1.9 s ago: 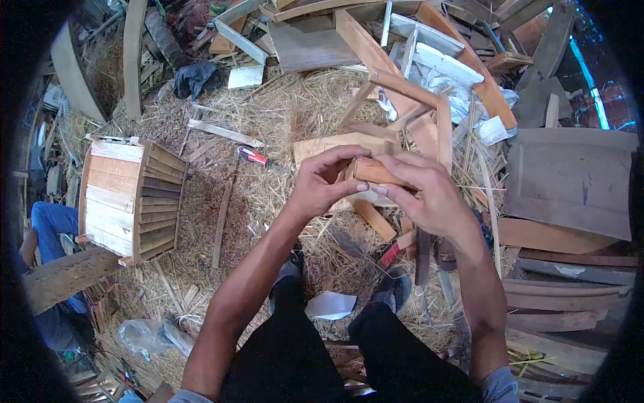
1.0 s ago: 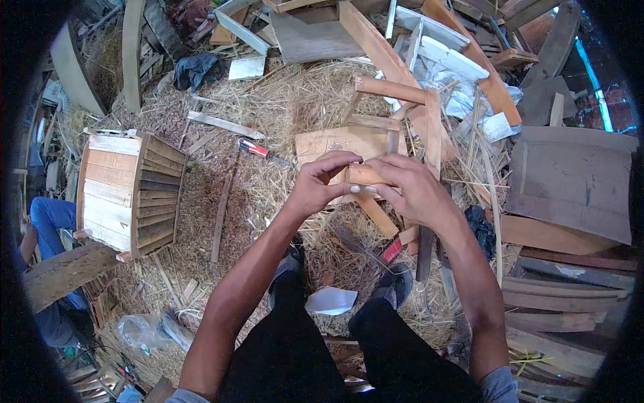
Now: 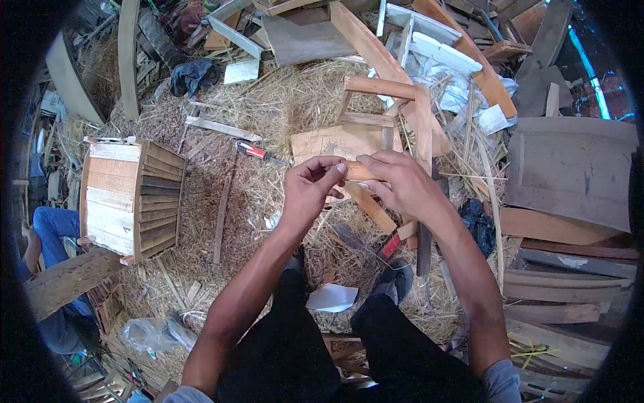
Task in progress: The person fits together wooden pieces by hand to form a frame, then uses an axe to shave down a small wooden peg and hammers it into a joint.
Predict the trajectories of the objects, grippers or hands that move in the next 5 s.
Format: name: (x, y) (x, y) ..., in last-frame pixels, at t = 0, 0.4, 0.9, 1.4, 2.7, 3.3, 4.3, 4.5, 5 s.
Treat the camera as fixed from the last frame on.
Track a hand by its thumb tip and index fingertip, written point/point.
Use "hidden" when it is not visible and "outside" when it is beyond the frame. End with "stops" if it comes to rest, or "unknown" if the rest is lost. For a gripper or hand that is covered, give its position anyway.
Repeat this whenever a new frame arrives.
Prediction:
axe with dark handle: (425, 234) (425, 234) (430, 216) (403, 211) (375, 223) (377, 182) (374, 183) (374, 202) (375, 196)
left hand: (342, 166)/(344, 163) (343, 162)/(344, 159) (342, 165)/(343, 161) (342, 163)/(345, 164) (342, 162)/(358, 156) stops
right hand: (370, 187)/(362, 161) (432, 199)/(450, 188) (420, 209)/(425, 207) (385, 218)/(393, 191) (382, 213)/(380, 184) (404, 181)/(385, 165) (404, 177)/(384, 159) (400, 183)/(379, 166) (395, 201)/(389, 165)

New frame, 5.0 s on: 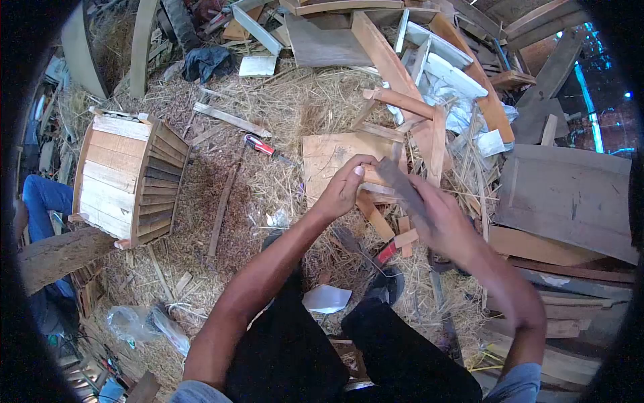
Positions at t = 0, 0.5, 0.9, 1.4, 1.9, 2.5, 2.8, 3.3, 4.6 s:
wooden frame with round rungs: (401, 139) (405, 139) (405, 137) (404, 138) (403, 137) (407, 140) (403, 139) (350, 123) (363, 128)
axe with dark handle: (411, 201) (393, 207) (407, 206) (414, 206) (408, 205) (398, 203) (419, 207) (415, 131) (425, 148)
left hand: (361, 166)/(375, 163) (363, 167)/(378, 163) (363, 167)/(378, 165) (363, 168)/(376, 165) (365, 169)/(377, 166) (364, 167)/(378, 167) (359, 167)/(374, 165) (381, 191)/(374, 161) (386, 184)/(388, 152)
right hand: (410, 209)/(409, 176) (383, 198)/(379, 198) (393, 204)/(400, 192) (387, 214)/(397, 198) (393, 209)/(402, 192) (384, 201)/(383, 197) (405, 198)/(409, 191) (396, 138)/(395, 125) (402, 154)/(410, 129)

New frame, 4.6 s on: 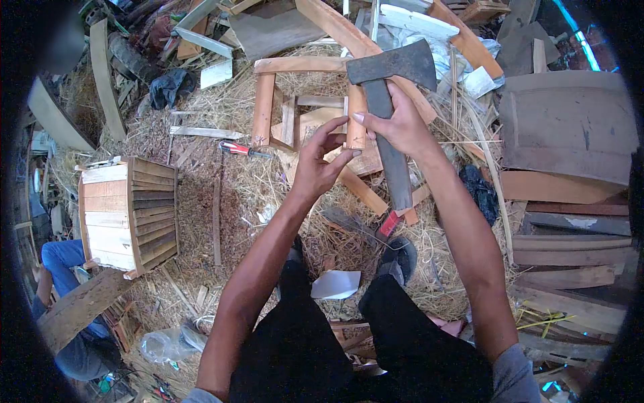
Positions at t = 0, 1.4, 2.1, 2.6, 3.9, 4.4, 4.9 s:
axe with dark handle: (382, 101) (384, 101) (383, 99) (385, 103) (397, 157) (398, 158) (403, 155)
left hand: (353, 152)/(345, 117) (354, 148)/(346, 116) (355, 149)/(345, 116) (363, 146)/(362, 114) (365, 154)/(360, 110) (366, 155)/(360, 111) (364, 148)/(361, 111)
right hand: (356, 115)/(361, 86) (358, 116)/(363, 87) (358, 115)/(363, 87) (361, 117)/(366, 90) (382, 158)/(381, 150) (381, 153)/(380, 149) (386, 152)/(385, 145)

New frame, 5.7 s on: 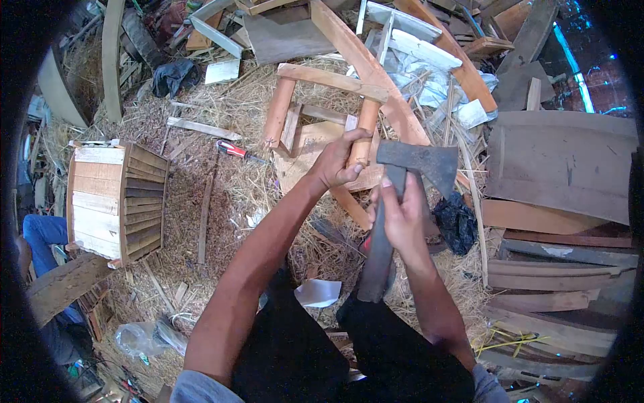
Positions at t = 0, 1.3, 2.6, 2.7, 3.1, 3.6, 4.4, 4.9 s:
axe with dark handle: (397, 183) (390, 140) stops
left hand: (364, 169)/(364, 132) (370, 168)/(351, 117) (377, 165)/(360, 116) (374, 166)/(359, 117) (359, 151)/(360, 113) (376, 167)/(374, 121) (377, 170)/(372, 134) (379, 173)/(371, 133)
right hand: (383, 178)/(382, 175) (364, 141)/(377, 134) (370, 139)/(382, 132) stops

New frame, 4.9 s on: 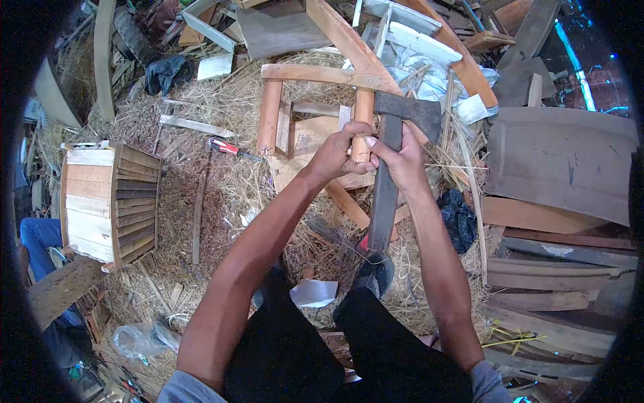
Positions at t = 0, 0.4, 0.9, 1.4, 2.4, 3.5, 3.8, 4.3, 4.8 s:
wooden frame with round rungs: (315, 108) (315, 108) (315, 109) (314, 109) (314, 109) (316, 109) (315, 108) (312, 105) (303, 115)
axe with dark handle: (392, 136) (393, 137) (393, 137) (393, 136) (410, 166) (416, 174) (416, 167) (409, 185) (371, 165)
left hand: (376, 172)/(368, 129) (375, 169)/(366, 128) (376, 170)/(366, 129) (377, 171)/(365, 127) (375, 169)/(366, 128) (374, 173)/(366, 129) (374, 169)/(368, 128) (362, 162)/(360, 115) (337, 125)/(377, 115)
right hand: (369, 140)/(378, 129) (369, 139)/(377, 128) (370, 140)/(378, 129) (369, 139)/(381, 131) (396, 177)/(405, 159) (394, 178)/(398, 161) (396, 177)/(406, 163) (382, 183)/(394, 171) (336, 159)/(368, 147)

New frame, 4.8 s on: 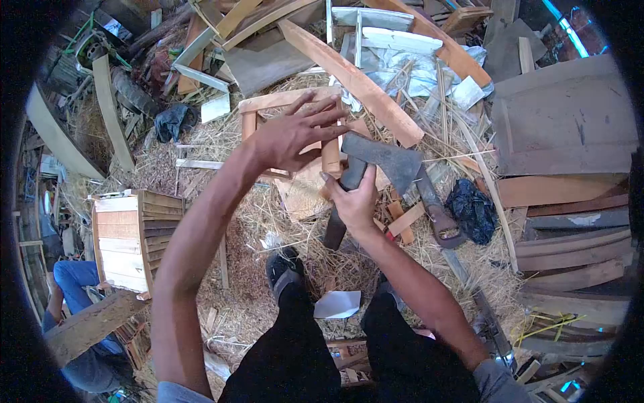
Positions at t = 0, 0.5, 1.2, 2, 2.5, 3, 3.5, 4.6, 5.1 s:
wooden frame with round rungs: (287, 141) (295, 199) (308, 209) (304, 218) (303, 217) (302, 216) (304, 217) (303, 214) (306, 211)
axe with dark handle: (360, 173) (377, 162) (379, 158) (388, 144) (384, 150) (384, 151) (383, 151) (389, 147) (397, 157)
left hand: (317, 143)/(351, 126) (322, 172)/(328, 144) (353, 175)/(350, 151) (352, 185)/(334, 165) (349, 183)/(328, 163) (351, 181)/(328, 161) (350, 183)/(326, 163) (347, 182)/(327, 163) (353, 183)/(331, 163)
right hand: (326, 175)/(354, 157) (341, 172)/(363, 151) (349, 173)/(366, 149) (396, 171)/(383, 146) (396, 177)/(381, 154) (395, 183)/(383, 153) (397, 173)/(385, 149) (393, 174)/(384, 147) (378, 170)/(384, 155)

